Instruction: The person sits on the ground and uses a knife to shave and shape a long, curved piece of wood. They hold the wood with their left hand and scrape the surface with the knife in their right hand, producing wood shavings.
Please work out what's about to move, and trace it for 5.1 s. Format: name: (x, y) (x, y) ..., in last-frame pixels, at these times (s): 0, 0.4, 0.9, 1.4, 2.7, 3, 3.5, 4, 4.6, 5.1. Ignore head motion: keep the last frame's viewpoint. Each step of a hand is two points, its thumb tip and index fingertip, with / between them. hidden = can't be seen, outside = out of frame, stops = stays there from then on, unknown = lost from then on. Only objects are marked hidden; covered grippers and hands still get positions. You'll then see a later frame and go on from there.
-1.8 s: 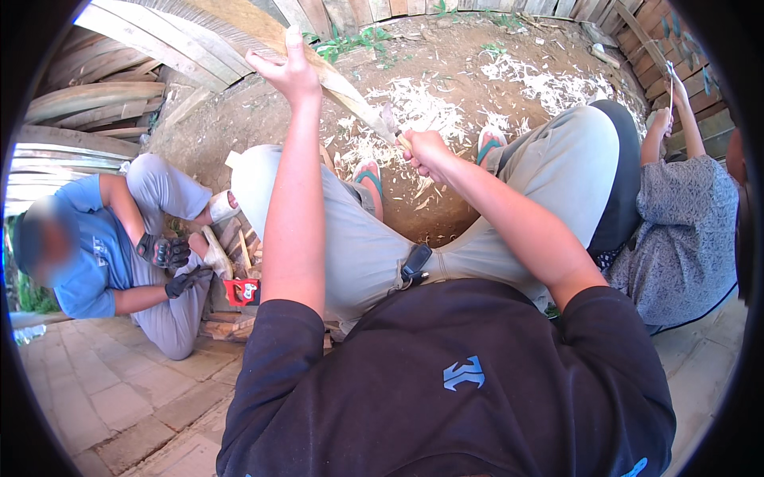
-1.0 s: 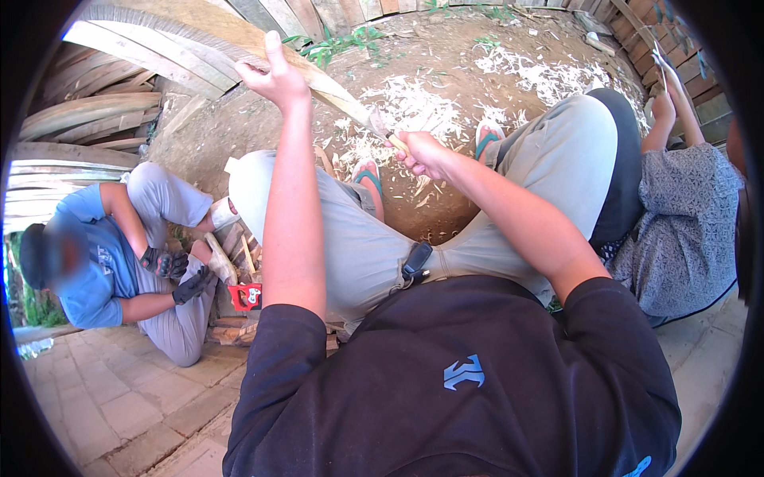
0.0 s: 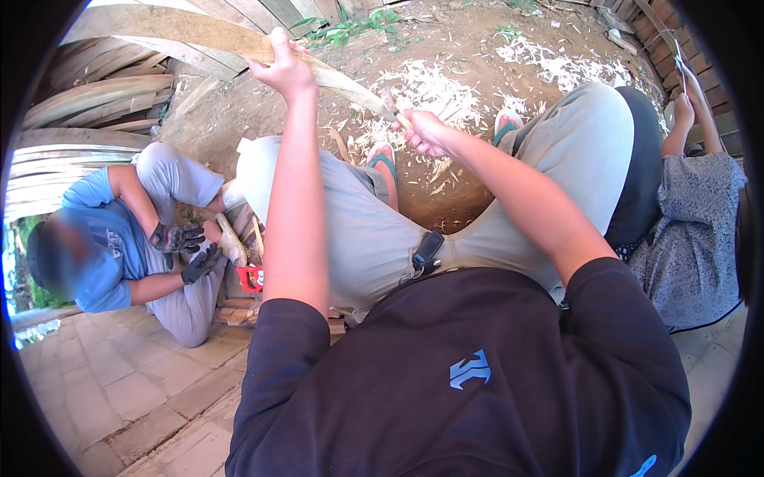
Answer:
long curved piece of wood: (251, 44) (244, 46) (245, 45) (243, 46) (229, 62) (233, 60) (233, 62) (231, 57) (236, 52) (240, 53)
left hand: (276, 30)/(264, 37) (268, 30)/(259, 37) (270, 33)/(254, 38) (266, 30)/(251, 38) (251, 48)/(248, 55) (257, 45)/(254, 51) (256, 46)/(253, 51) (255, 41)/(253, 49) (257, 40)/(240, 55) (264, 36)/(256, 44)
right hand: (406, 114)/(396, 128) (403, 118)/(396, 131) (406, 111)/(396, 123) (401, 119)/(396, 135) (398, 120)/(390, 133) (399, 125)/(389, 137) (395, 125)/(383, 133) (397, 123)/(383, 134) stops

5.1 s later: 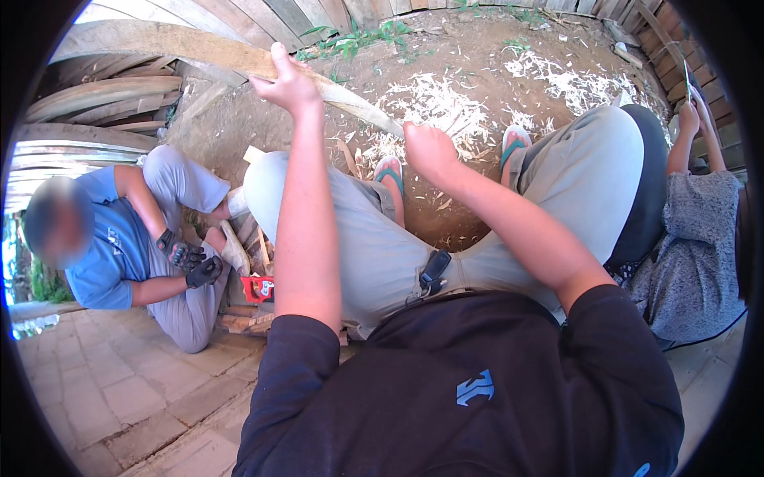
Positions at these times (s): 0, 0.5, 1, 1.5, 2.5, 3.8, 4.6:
long curved piece of wood: (252, 61) (261, 52) (250, 58) (244, 58) (249, 58) (248, 60) (233, 72)
knife with wooden handle: (405, 130) (416, 125) (395, 126) (387, 123) (390, 122) (383, 118) (379, 120)
left hand: (277, 45)/(269, 52) (285, 38)/(273, 45) (275, 44)/(255, 57) (268, 44)/(249, 54) (274, 41)/(247, 67) (272, 43)/(249, 58) (257, 53)/(242, 69)
right hand: (413, 141)/(415, 138) (426, 132)/(428, 127) (410, 149)/(413, 139) (396, 152)/(397, 141) (398, 151)/(401, 141) (391, 147)/(389, 140) (388, 145)/(386, 135)

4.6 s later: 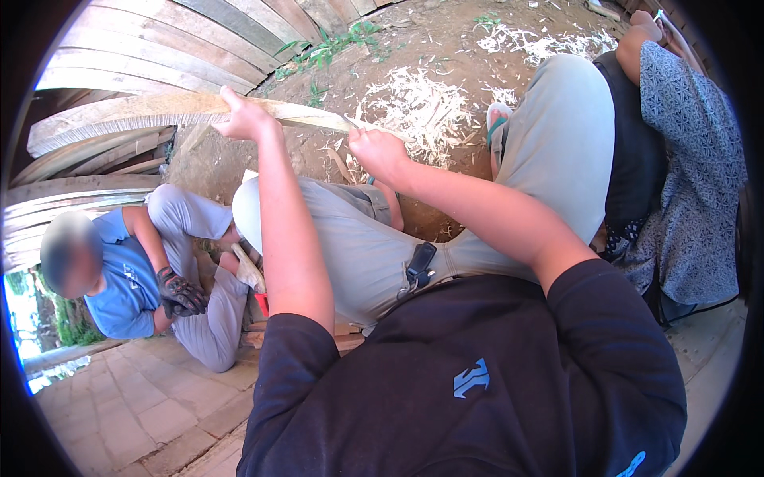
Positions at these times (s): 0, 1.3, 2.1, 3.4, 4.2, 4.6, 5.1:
long curved piece of wood: (208, 109) (222, 96) (220, 94) (220, 98) (221, 98) (217, 102) (217, 103)
knife with wooden handle: (353, 125) (358, 123) (374, 128) (373, 135) (372, 131) stops
left hand: (224, 88)/(216, 104) (236, 78)/(230, 89) (240, 74)/(223, 95) (235, 80)/(229, 88) (237, 80)/(229, 87) (234, 84)/(226, 91) (233, 85)/(227, 91)
right hand: (366, 147)/(363, 138) (368, 149)/(367, 144) (384, 132)/(385, 138) (383, 137)/(377, 142) (383, 132)/(377, 139) (380, 134)/(374, 141) (380, 134)/(371, 140)

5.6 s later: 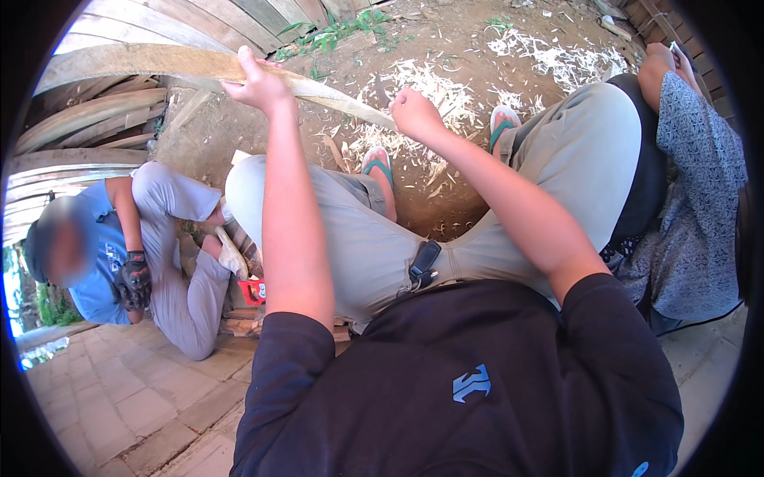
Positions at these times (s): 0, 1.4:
knife with wooden handle: (387, 99) (369, 118)
left hand: (244, 50)/(233, 58) (237, 52)/(218, 75)
right hand: (395, 101)/(398, 108) (382, 146)/(387, 133)

